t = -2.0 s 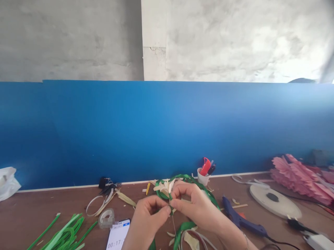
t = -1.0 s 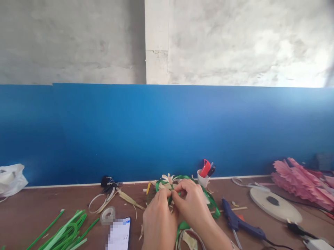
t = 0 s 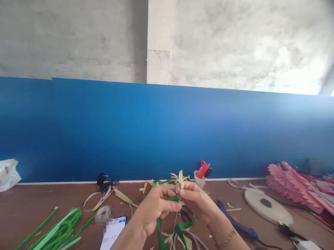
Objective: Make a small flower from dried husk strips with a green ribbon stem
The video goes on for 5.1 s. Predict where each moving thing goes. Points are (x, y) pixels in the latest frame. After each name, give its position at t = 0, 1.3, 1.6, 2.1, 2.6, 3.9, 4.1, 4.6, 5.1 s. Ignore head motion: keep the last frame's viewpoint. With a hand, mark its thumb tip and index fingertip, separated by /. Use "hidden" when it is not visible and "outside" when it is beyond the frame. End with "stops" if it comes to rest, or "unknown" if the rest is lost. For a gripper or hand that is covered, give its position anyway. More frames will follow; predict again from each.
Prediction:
husk flower on wire stem: (180, 185) (175, 178) (173, 179) (172, 178) (167, 184) (154, 182) (153, 183) (153, 182) (146, 179)
long green satin ribbon: (183, 226) (178, 224) (181, 224) (178, 224) (179, 220) (172, 217) (169, 219) (180, 180) (167, 223)
left hand: (181, 206)/(174, 200) (168, 188)/(170, 191) (173, 188)/(172, 194) (166, 188)/(171, 191) (173, 199)/(166, 202) (160, 190)/(160, 195) (160, 191)/(158, 196) (159, 191)/(159, 197) (153, 185)/(152, 191)
right hand: (179, 191)/(179, 195) (170, 183)/(170, 185) (171, 185)/(174, 190) (167, 182)/(173, 186) (167, 193)/(172, 197) (158, 193)/(161, 197) (160, 195)/(161, 198) (163, 193)/(163, 202) (161, 194)/(160, 197)

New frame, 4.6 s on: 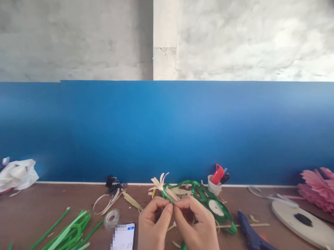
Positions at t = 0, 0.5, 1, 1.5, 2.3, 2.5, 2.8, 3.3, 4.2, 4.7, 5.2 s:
husk flower on wire stem: (163, 191) (155, 188) (135, 178) (133, 178) (136, 178) (135, 177) (141, 179) (127, 175) (139, 179) (144, 185) (149, 188)
long green satin ribbon: (196, 191) (183, 246) (183, 241) (181, 233) (181, 231) (183, 228) (186, 227) (182, 224) (177, 222) (189, 224) (184, 217)
black-handled scissors: hidden hidden (201, 228) (201, 228) (201, 228) (201, 228) (201, 228) (201, 228) (211, 229) (237, 244) (222, 235)
left hand: (172, 203)/(172, 210) (164, 195)/(163, 202) (140, 188)/(140, 197) (139, 186)/(140, 193) (143, 187)/(143, 189) (144, 185)/(142, 188) (151, 188)/(148, 189) (134, 181)/(135, 182) (145, 185)/(144, 185) (149, 188)/(150, 189) (154, 191)/(154, 194)
right hand: (175, 205)/(176, 216) (173, 206)/(172, 210) (193, 201)/(198, 213) (206, 215)/(214, 226) (204, 207)/(212, 225) (226, 221)/(233, 236) (259, 232)/(255, 238) outside (219, 229)/(207, 224) outside/(239, 247) (222, 246)/(206, 238)

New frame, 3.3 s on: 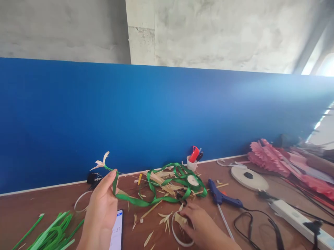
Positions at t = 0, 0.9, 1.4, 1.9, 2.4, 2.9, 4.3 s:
husk flower on wire stem: (106, 167) (120, 170) (126, 174) (132, 176) (135, 179) stops
long green satin ribbon: (163, 199) (159, 198) (170, 197) (165, 193) (159, 193) (161, 193) (158, 197)
black-handled scissors: (182, 198) (188, 197) (205, 203) (194, 199) (170, 194) (171, 193) (163, 195)
left hand: (116, 172)/(116, 172) (127, 174)/(126, 174) (132, 176)/(133, 177) (138, 178)/(137, 181) (144, 181)/(142, 186) (138, 175)/(141, 172) (142, 182)/(146, 181)
right hand: (186, 224)/(182, 226) (194, 196)/(185, 194) (222, 208)/(207, 204) (195, 207)/(184, 204) (171, 207)/(165, 203) (175, 206)/(169, 204) (179, 202)/(178, 201)

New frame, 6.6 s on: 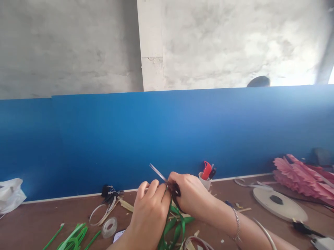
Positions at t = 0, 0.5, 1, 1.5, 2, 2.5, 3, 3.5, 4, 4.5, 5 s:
husk flower on wire stem: hidden (148, 185) (148, 205) (152, 209) (156, 213) (160, 214) (161, 214) (163, 211) (154, 198) (147, 185) (132, 170)
long green satin ribbon: (176, 218) (168, 206) (176, 200) (178, 198) (178, 198) (180, 194) (182, 194) (182, 191) (174, 210) stops
black-handled scissors: (169, 183) (186, 196) (160, 223) (166, 220) (168, 222) (168, 217) (169, 215) (172, 212) (188, 200) (191, 222) (192, 221)
left hand: (163, 197)/(170, 197) (151, 177)/(152, 182) (149, 190)/(152, 190) (151, 193)/(157, 191) (154, 199)/(155, 200) (158, 198)/(159, 201) (158, 197)/(159, 200) (163, 196)/(163, 201) (155, 187)/(155, 185) (151, 175)/(150, 177) (139, 160)/(138, 161)
right hand: (180, 194)/(173, 190) (172, 205)/(174, 200) (157, 238)/(158, 228) outside/(164, 220) (163, 240)/(167, 220) (163, 230)/(171, 214) (165, 228)/(172, 210) (168, 222)/(176, 207) (181, 208)/(188, 201) (187, 210)/(191, 215) (179, 163)/(184, 174)

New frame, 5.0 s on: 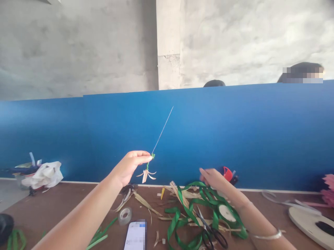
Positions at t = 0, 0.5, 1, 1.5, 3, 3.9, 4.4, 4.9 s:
husk flower on wire stem: (148, 167) (171, 187) (183, 208) (187, 210) (190, 217) (187, 219) (188, 223) (179, 218)
blue hot glue gun: (269, 244) (269, 244) (269, 244) (269, 244) (269, 244) (269, 244) (269, 244) (264, 238)
left hand: (154, 158)/(154, 159) (177, 179)/(176, 187) (185, 207)/(186, 214) (171, 203)/(174, 203) (164, 191)/(165, 198) (193, 210)/(190, 219) (191, 213)/(188, 221) (181, 205)/(179, 219)
right hand: (195, 166)/(201, 179) (175, 176)/(178, 184) (185, 202)/(187, 209) (190, 196)/(196, 207) (192, 200)/(202, 210) (189, 202)/(197, 211) (202, 197)/(201, 208) outside/(267, 233)

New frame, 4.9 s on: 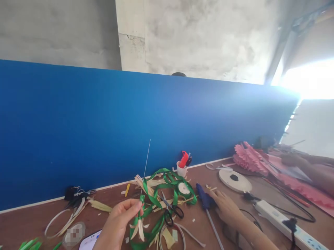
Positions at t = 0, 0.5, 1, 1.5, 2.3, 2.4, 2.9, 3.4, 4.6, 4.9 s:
husk flower on wire stem: (140, 214) (136, 214) (136, 216) (136, 217) (135, 218) (137, 218) (139, 230) (139, 235) (148, 222) (149, 222)
blue hot glue gun: (206, 199) (172, 207) (164, 208) (161, 208) (206, 194) (207, 200) stops
left hand: (142, 200)/(141, 214) (140, 200)/(139, 213) (141, 201)/(139, 213) (141, 200)/(139, 215) (139, 200)/(137, 218) (141, 202)/(138, 219) (145, 214)/(141, 226) (148, 221)/(143, 230) (146, 221)/(147, 225) (146, 221)/(149, 228)
right hand: (224, 209)/(208, 193) (166, 211)/(173, 216) (166, 209)/(174, 217) (169, 210)/(178, 215) (222, 201)/(214, 195) (225, 203)/(215, 195) (158, 203)/(150, 201) (154, 211)/(153, 214) (161, 210)/(159, 214) (159, 211)/(159, 216)

